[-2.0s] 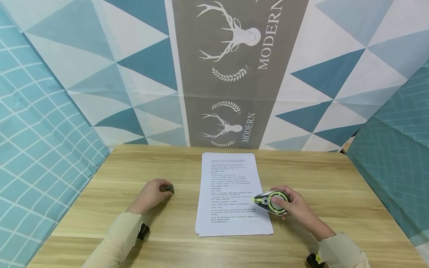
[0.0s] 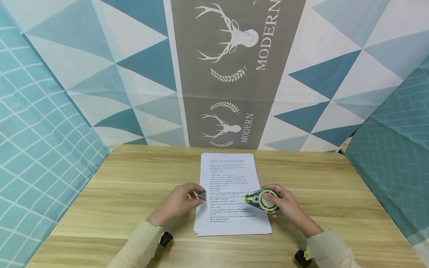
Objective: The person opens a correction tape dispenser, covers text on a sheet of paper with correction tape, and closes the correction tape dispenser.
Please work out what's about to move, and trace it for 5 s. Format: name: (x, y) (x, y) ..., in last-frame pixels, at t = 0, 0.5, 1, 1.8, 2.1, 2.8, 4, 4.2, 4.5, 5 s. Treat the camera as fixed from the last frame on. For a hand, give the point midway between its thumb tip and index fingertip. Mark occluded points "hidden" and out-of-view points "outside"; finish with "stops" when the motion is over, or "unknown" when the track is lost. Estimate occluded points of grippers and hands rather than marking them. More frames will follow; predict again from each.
black and green correction tape dispenser: (262, 200) (259, 200) (253, 199) (248, 200) (248, 200) stops
small dark translucent cap: (202, 196) (210, 199) (216, 200) (224, 201) stops
left hand: (200, 200) (208, 203) (215, 204) (223, 206) stops
right hand: (259, 193) (256, 193) (250, 191) (245, 192) (245, 192) (244, 193) stops

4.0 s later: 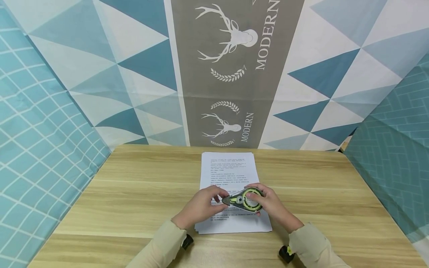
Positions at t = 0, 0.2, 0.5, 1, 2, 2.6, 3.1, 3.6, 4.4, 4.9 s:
black and green correction tape dispenser: (246, 199) (246, 200) (246, 200) (245, 200) (245, 205) (250, 202) (260, 198) (271, 193) (283, 185) (287, 183)
small dark translucent cap: (227, 200) (227, 200) (227, 200) (227, 200) (226, 202) (231, 195) (242, 188) (255, 180) (271, 171) (277, 168)
right hand: (243, 193) (243, 193) (242, 193) (242, 193) (243, 198) (248, 195) (259, 191) (273, 186) (287, 181) (291, 181)

